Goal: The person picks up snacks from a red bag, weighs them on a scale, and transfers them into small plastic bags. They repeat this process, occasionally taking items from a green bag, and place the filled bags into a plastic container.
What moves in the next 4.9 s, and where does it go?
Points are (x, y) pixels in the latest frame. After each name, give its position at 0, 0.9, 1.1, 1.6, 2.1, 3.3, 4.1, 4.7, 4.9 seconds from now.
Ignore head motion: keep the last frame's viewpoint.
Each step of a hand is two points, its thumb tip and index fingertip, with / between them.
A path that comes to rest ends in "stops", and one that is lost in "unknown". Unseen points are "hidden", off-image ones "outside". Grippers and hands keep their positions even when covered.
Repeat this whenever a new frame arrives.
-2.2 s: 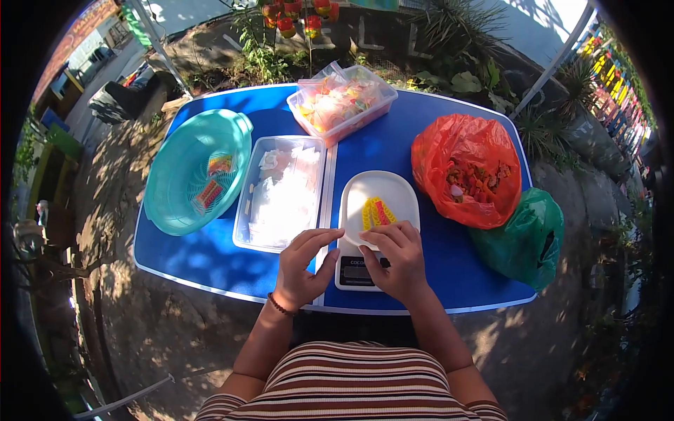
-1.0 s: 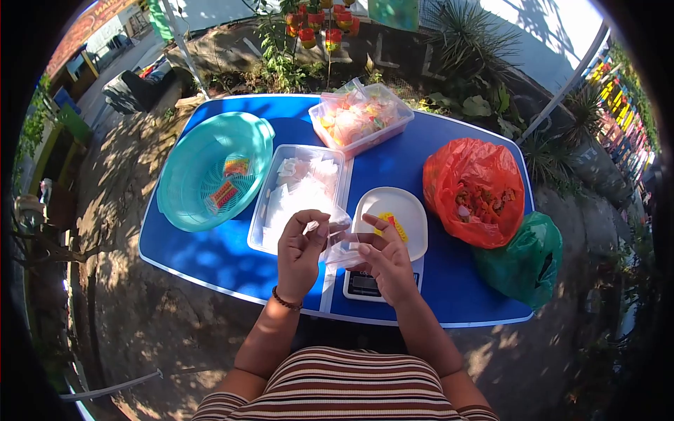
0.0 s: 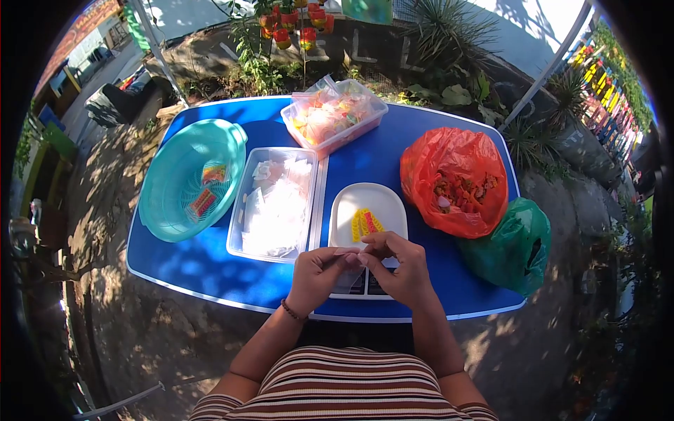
small clear zip bag: (349, 274) (341, 264) (349, 264) (339, 265) (338, 262) (357, 275) (349, 275) (363, 288) (367, 285)
red ridged snack stick: (370, 222) (375, 228) (361, 242) hidden hidden (352, 284) (341, 283) (352, 294) (362, 293)
bunch of yellow snack sticks: (361, 224) (361, 224) (361, 224) (361, 222) (363, 223) (370, 231) (367, 228) (374, 257) (374, 255)
left hand: (354, 257)/(357, 254) (354, 256)/(349, 250) (360, 261)/(356, 251) (347, 249)/(347, 242) (347, 246)/(347, 240) (364, 258)/(369, 257) (352, 253)/(355, 245) (375, 275)/(376, 268) (373, 268)/(378, 266)
right hand: (363, 257)/(366, 241) (389, 218)/(394, 212) (376, 233)/(382, 224) (368, 219)/(368, 210) (367, 218)/(371, 206) (370, 256)/(371, 251) (377, 235)/(373, 226) (381, 251)/(385, 246) (377, 254)/(386, 250)

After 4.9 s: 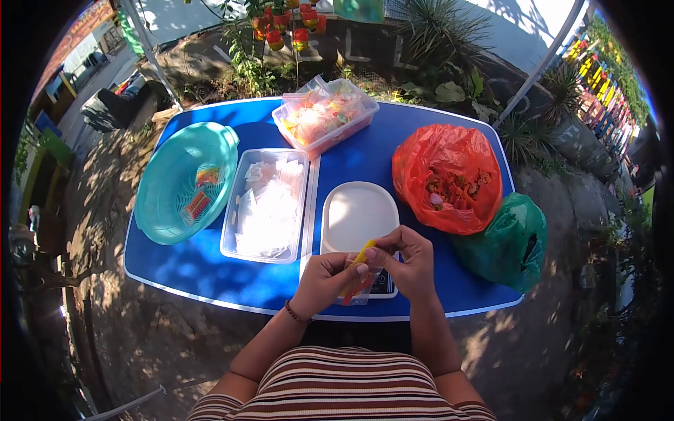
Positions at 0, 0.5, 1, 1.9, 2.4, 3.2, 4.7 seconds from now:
small clear zip bag: (358, 284) (354, 283) (366, 278) (373, 267) (363, 278) stops
red ridged snack stick: (353, 292) (349, 291) (365, 283) (372, 273) (365, 286) (362, 282) hidden
bunch of yellow snack sticks: (363, 254) (349, 282) (368, 263) (368, 253) (361, 271) (355, 278) (362, 276)
left hand: (364, 267)/(369, 264) (350, 249)/(369, 259) (358, 262)/(369, 265) (364, 276)/(364, 262) (357, 259)/(366, 254) (353, 257)/(364, 260) (360, 268)/(356, 265)
right hand: (367, 253)/(377, 248) (361, 267)/(364, 254) (373, 257)/(381, 251) (373, 259)/(381, 235) (368, 266)/(371, 257) (379, 267)/(382, 258) (372, 269)/(378, 269)

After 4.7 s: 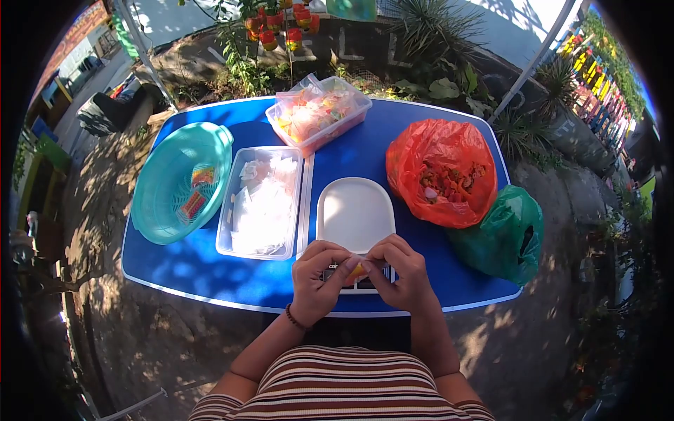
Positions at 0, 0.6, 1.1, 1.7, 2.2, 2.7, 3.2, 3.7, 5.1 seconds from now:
small clear zip bag: (357, 269) (360, 266) (361, 264) (257, 245) (202, 222) (187, 203) (198, 198) stops
bunch of yellow snack sticks: (357, 270) (358, 267) (359, 264) (259, 243) (203, 221) (192, 201) (200, 201) stops
red plastic bag of snacks: (441, 173) (441, 173) (441, 173) (441, 173) (441, 173) (441, 173) (441, 173) (441, 173) (458, 197)
left hand: (354, 262)/(350, 259) (365, 267)/(360, 262) (361, 272)/(356, 256) (243, 259)/(233, 247) (186, 238)/(173, 229) (193, 229)/(180, 209) (327, 263)/(327, 238) (417, 257)/(424, 233) (430, 212)/(432, 175)
right hand: (366, 263)/(373, 263) (376, 263)/(377, 260) (376, 259)/(379, 254) (253, 247)/(254, 232) (185, 227)/(181, 214) (192, 226)/(178, 206) (341, 250)/(338, 232) (436, 243)/(440, 226) (451, 252)/(450, 245)

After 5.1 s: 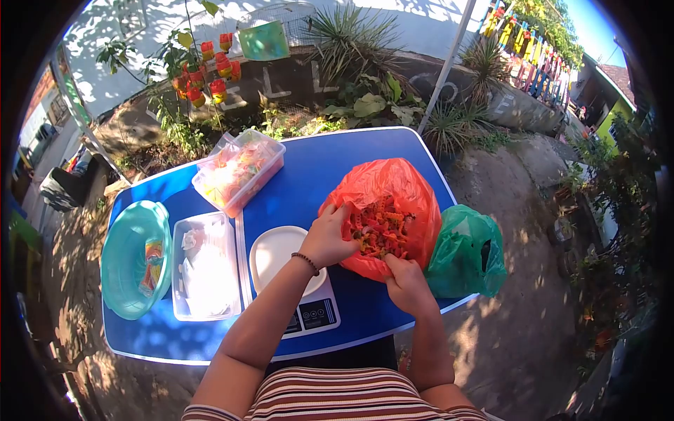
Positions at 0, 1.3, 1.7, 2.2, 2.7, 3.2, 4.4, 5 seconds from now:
red plastic bag of snacks: (381, 219) (385, 221) (385, 221) (385, 221) (385, 221) (385, 221) (382, 234) (384, 229)
green plastic bag: (465, 253) (465, 253) (460, 254) (475, 230) (335, 144) (320, 159) stops
left hand: (354, 242)/(349, 206) (467, 255)/(467, 209) (448, 255)/(457, 247) (447, 240)/(465, 225) (310, 153)/(308, 138) (329, 188)/(318, 146) (350, 255)/(357, 219) (333, 240)/(344, 212)
right hand: (384, 275)/(382, 269) (467, 281)/(481, 272) (450, 274)/(508, 256) (473, 250)/(493, 244) (347, 151)/(361, 136) (343, 194)/(351, 164) (369, 306)/(369, 287) (414, 227)/(419, 213)

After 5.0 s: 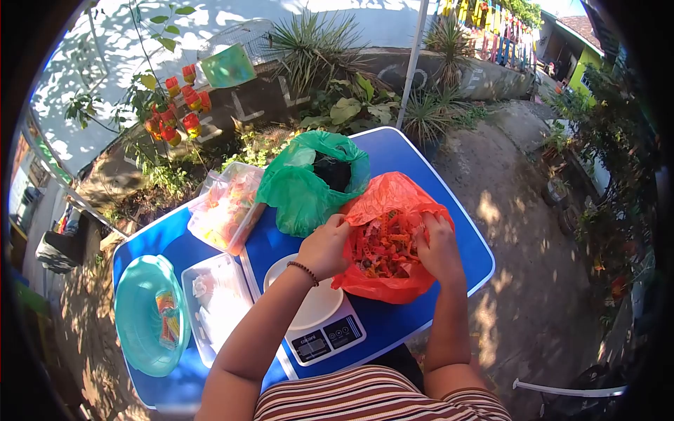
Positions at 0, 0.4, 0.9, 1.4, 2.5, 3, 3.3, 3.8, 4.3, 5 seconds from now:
left hand: (343, 259)/(348, 230) (351, 238)/(358, 198) (358, 245)/(353, 212) (373, 244)/(373, 236) (297, 328)/(275, 305) (290, 337)/(274, 323) (290, 335)/(274, 321) (276, 338)/(266, 321) (291, 335)/(284, 319) (398, 277)/(395, 253)
right hand: (419, 231)/(421, 215) (382, 237)/(376, 225) (385, 248)/(382, 232) (397, 246)/(393, 226) (305, 296)/(293, 280) (325, 270)/(313, 255) (338, 268)/(323, 252) (335, 266)/(328, 250) (402, 241)/(400, 234) (406, 261)/(406, 249)

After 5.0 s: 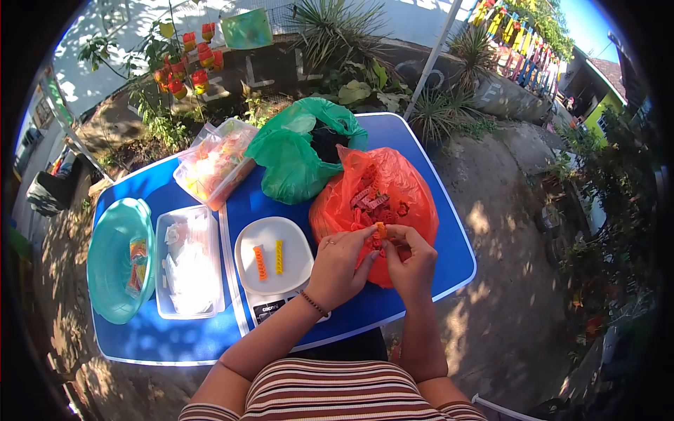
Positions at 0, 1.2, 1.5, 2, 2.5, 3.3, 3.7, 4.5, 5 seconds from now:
orange ridged snack stick: (380, 232) (270, 261) stops
pinkish-red ridged snack stick: hidden hidden hidden (363, 222) (278, 246) (285, 258) stops
left hand: (374, 257)/(374, 230) (330, 299)/(332, 270) (348, 292)/(363, 260) (332, 281)/(332, 257) (257, 286)/(246, 266) (257, 299)/(256, 282) (249, 301)/(251, 287) (193, 279)/(188, 268) (188, 286)/(186, 278)
right hand: (384, 242)/(387, 229) (369, 229)/(368, 215) (369, 233)/(370, 223) (361, 229)/(365, 215) (284, 252)/(281, 234) (298, 279)/(295, 271) (285, 291)/(282, 283) (256, 295)/(252, 279) (219, 273)/(220, 253)

